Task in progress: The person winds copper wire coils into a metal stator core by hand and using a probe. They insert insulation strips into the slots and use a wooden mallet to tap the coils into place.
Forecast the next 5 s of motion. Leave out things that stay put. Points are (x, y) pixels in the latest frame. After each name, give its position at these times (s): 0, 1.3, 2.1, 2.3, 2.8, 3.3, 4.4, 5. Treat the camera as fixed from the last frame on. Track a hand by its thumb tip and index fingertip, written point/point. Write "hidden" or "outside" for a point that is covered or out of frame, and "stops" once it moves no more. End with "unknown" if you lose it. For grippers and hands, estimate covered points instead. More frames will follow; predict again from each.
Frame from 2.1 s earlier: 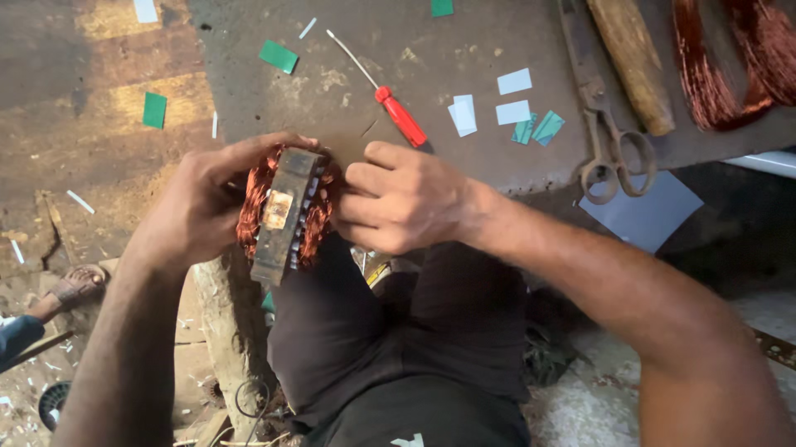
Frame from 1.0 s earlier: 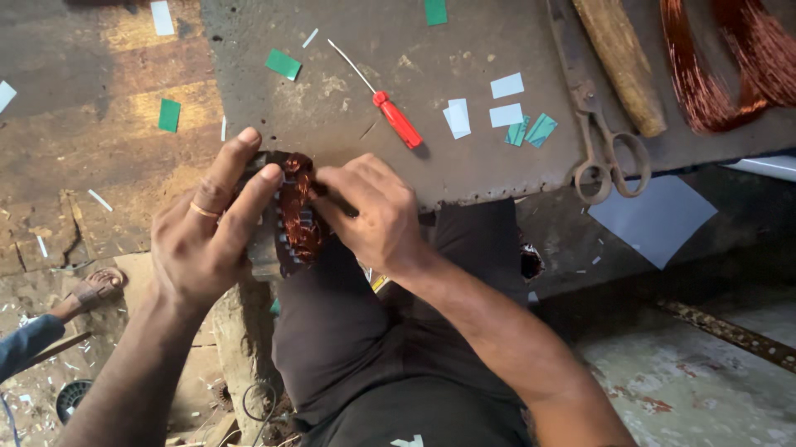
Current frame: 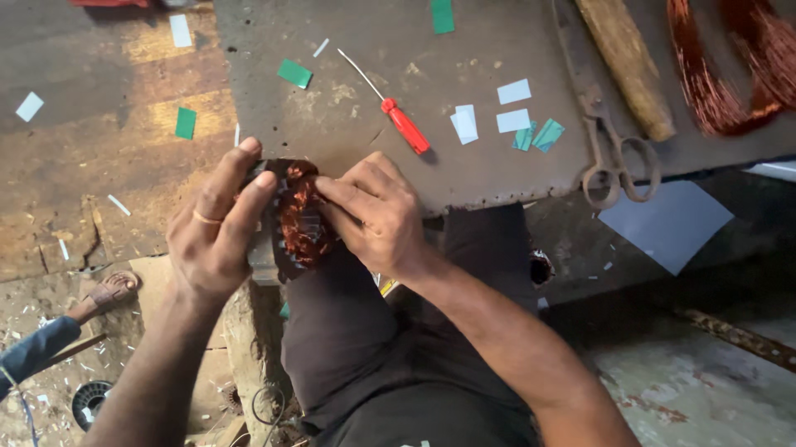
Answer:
metal stator core with copper windings: (286, 219) (291, 218) (295, 223) (294, 225) (295, 221) (291, 221) (317, 213) (312, 217)
small thin red-handled screwdriver: (389, 108) (389, 108) (389, 108) (389, 108) (379, 77) (393, 91) stops
left hand: (262, 188)/(266, 167) (259, 193)/(271, 144) (284, 198)/(288, 162) (278, 196)/(283, 162) (280, 193)/(285, 156) (257, 207)/(259, 139) (274, 195)/(253, 169) (271, 195)/(283, 192)
right hand: (322, 200)/(318, 179) (323, 198)/(318, 151) (351, 178)/(340, 129) (343, 184)/(314, 147) (343, 112)/(360, 99) (310, 281)/(319, 254) (360, 234)/(381, 178) (343, 237)/(365, 220)

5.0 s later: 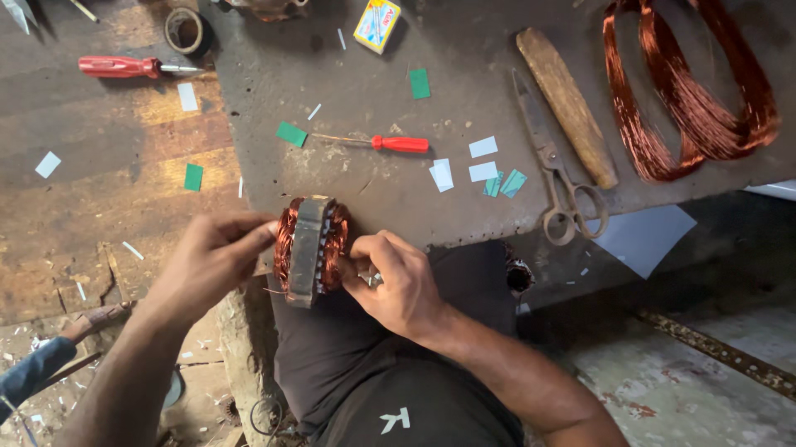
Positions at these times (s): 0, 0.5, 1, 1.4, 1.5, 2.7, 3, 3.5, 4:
left hand: (272, 231)/(282, 225) (293, 237)/(298, 258) (295, 233)/(300, 249) (296, 237)/(306, 244) (297, 240)/(307, 245) (303, 250)/(313, 235) (293, 248)/(297, 223) (290, 261)/(301, 241) (297, 256)/(300, 230)
right hand: (337, 268)/(356, 254) (343, 263)/(348, 259) (336, 265)/(344, 257) (335, 270)/(338, 259) (337, 273)/(340, 255) (348, 250)/(350, 234) (336, 255)/(349, 250) (341, 256)/(357, 254) (344, 254)/(350, 244)

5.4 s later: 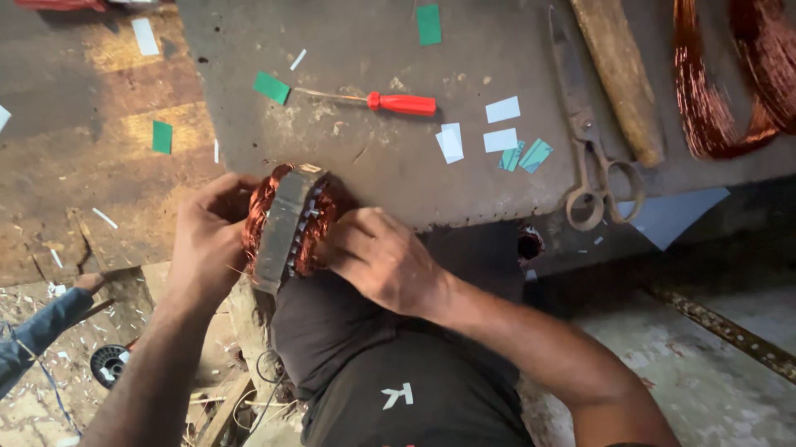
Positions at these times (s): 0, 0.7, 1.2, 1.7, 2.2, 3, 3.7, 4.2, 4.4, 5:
left hand: (280, 207)/(276, 195) (283, 206)/(287, 178) (247, 199)/(269, 195) (274, 226)/(285, 204) (267, 222)/(272, 200) (280, 207)/(279, 191) (280, 204)/(280, 180) (277, 198)/(276, 181) (275, 215)/(281, 183) (277, 218)/(281, 179)
right hand: (335, 270)/(319, 249) (335, 253)/(334, 247) (341, 237)/(338, 227) (324, 239)/(344, 234) (319, 240)/(340, 236) (325, 237)/(336, 230) (334, 266)/(317, 248) (332, 266)/(318, 248) (332, 254)/(323, 241) (331, 251)/(320, 240)

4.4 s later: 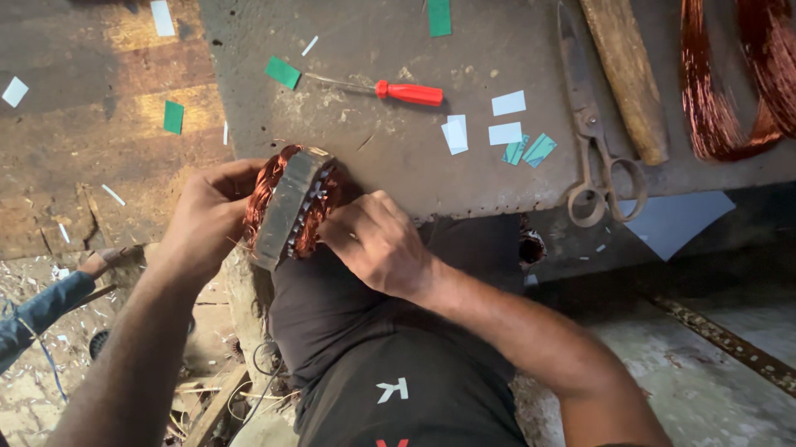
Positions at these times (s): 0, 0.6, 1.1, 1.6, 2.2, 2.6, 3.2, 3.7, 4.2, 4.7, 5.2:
metal stator core with copper windings: (289, 207) (288, 204) (289, 202) (289, 200) (284, 193) (295, 199) (295, 199) (295, 199) (296, 198) (289, 194) (288, 191)
white insulation strip: (456, 132) (456, 132) (456, 132) (456, 132) (406, 171) (359, 281) hidden hidden hidden hidden hidden
left hand: (279, 199)/(286, 169) (281, 202)/(287, 165) (279, 185)/(288, 159) (287, 188)/(290, 151) (246, 165)/(252, 153) (355, 296)/(346, 259) (342, 311)/(342, 311) (150, 239)/(157, 239) (211, 198)/(211, 195) (275, 188)/(281, 154) (284, 176)/(285, 159)
right hand: (334, 239)/(325, 226) (332, 237)/(322, 225) (328, 236)/(321, 225) (328, 236)/(328, 227) (395, 222)/(406, 172) (373, 283)/(375, 270) (363, 325)/(364, 315) (336, 215)/(343, 209) (332, 214)/(340, 209) (327, 207)/(334, 204) (326, 206)/(334, 202)

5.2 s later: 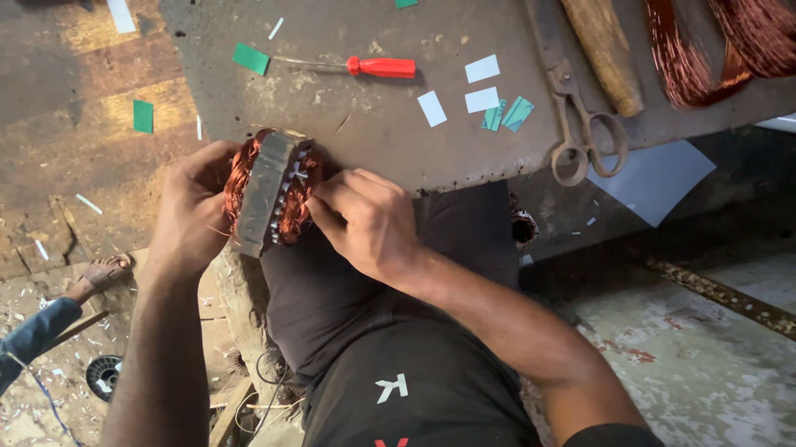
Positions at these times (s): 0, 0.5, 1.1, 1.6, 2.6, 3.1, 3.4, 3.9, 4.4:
left hand: (266, 177)/(266, 161) (267, 177)/(267, 164) (268, 182)/(265, 163) (268, 175)/(264, 161) (267, 182)/(265, 159) (275, 184)/(274, 142) (279, 184)/(281, 149) (278, 185)/(280, 136) (268, 182)/(274, 145)
right hand: (310, 201)/(318, 196) (312, 201)/(324, 200) (311, 204)/(323, 201) (310, 202)/(322, 202) (313, 208)/(322, 201) (328, 226)/(322, 211) (325, 224)/(325, 210) (337, 223)/(334, 205) (318, 201)/(328, 200)

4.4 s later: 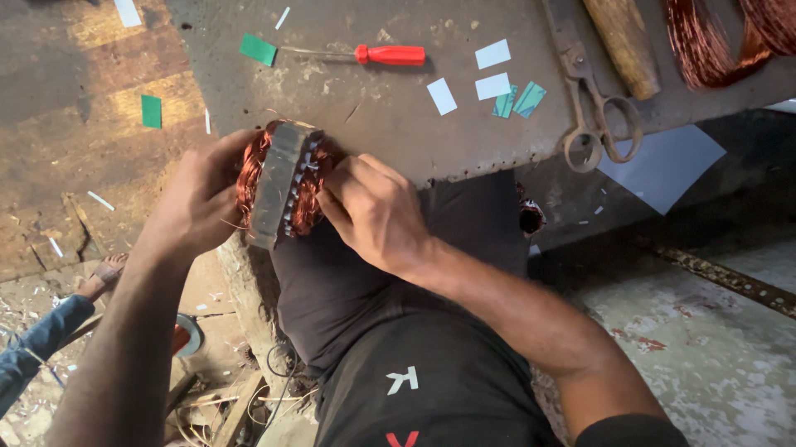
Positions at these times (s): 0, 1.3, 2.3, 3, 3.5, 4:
left hand: (271, 176)/(276, 139) (267, 182)/(278, 140) (268, 184)/(274, 142) (271, 179)/(275, 145) (273, 180)/(274, 141) (258, 128)/(225, 102)
right hand: (321, 194)/(331, 193) (332, 220)/(316, 204) (326, 222)/(311, 206) (321, 222)/(315, 206) (326, 220)/(315, 207) (329, 234)/(317, 215)

